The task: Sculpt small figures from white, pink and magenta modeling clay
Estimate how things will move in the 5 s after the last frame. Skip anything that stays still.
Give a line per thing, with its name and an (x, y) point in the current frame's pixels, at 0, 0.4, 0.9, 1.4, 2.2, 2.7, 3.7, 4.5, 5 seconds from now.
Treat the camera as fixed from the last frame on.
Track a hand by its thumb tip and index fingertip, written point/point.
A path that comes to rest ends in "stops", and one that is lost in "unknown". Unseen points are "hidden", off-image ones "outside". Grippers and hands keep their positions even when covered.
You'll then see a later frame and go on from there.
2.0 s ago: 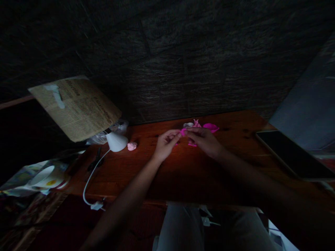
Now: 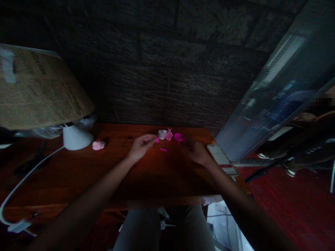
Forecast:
right hand: (181, 144)/(179, 139) (155, 143)/(154, 143) (156, 144)/(155, 142) (158, 141)/(156, 141) (156, 146)/(156, 142) (157, 144)/(157, 142) (160, 142)/(160, 136) stops

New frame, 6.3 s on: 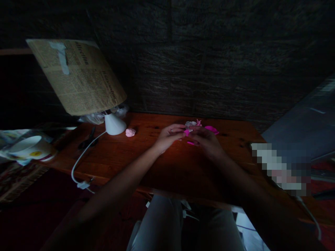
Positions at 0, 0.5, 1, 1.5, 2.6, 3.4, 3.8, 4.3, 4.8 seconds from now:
right hand: (188, 134)/(189, 129) (188, 136)/(189, 131) (188, 137)/(189, 132) (186, 135)/(186, 137) (188, 135)/(186, 136) (188, 135)/(187, 137) (187, 135)/(186, 136) (187, 133)/(186, 133) (187, 134)/(183, 133)

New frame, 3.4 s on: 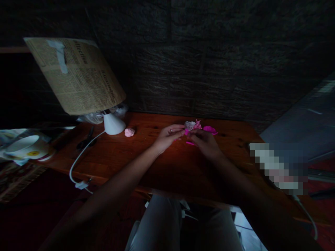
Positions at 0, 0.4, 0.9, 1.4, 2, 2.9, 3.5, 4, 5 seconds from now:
left hand: (186, 133)/(186, 128) (186, 133)/(184, 128) (186, 137)/(185, 129) (186, 136)/(183, 132) (186, 133)/(185, 132) (190, 137)/(189, 132) (187, 134)/(187, 135) (187, 137)/(190, 137) (188, 137)/(189, 134)

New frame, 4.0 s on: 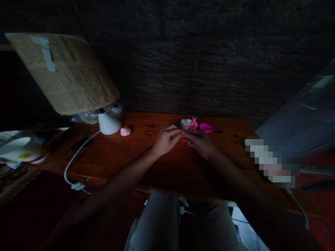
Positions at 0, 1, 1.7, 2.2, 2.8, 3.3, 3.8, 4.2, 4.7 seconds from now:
left hand: (183, 135)/(186, 135) (184, 135)/(185, 132) (185, 137)/(186, 132) (184, 134)/(185, 129) (185, 136)/(185, 129) (182, 129)/(183, 128) (184, 132)/(183, 132) stops

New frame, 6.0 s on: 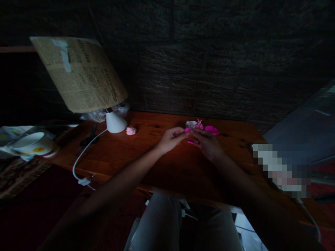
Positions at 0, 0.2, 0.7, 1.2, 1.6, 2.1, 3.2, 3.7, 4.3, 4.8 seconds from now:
small flattened magenta clay petal: (187, 130) (187, 130) (187, 130) (197, 128) (198, 130) (194, 127) (193, 130) stops
thin magenta clay roll: (191, 142) (191, 142) (191, 142) (191, 142) (191, 143) (188, 132) stops
left hand: (191, 134)/(188, 136) (191, 133)/(188, 135) (190, 133)/(188, 137) (194, 146)/(196, 143) (190, 144)/(194, 144) (192, 137)/(188, 133) (188, 133)/(188, 130) (189, 134)/(188, 131) (190, 136)/(188, 131) (191, 137)/(189, 132)
right hand: (190, 131)/(188, 132) (189, 131)/(188, 132) (188, 131)/(187, 131) (198, 127)/(198, 124) (196, 129)/(197, 124) (195, 131)/(195, 125) (192, 132)/(192, 128) (191, 132)/(192, 128) stops

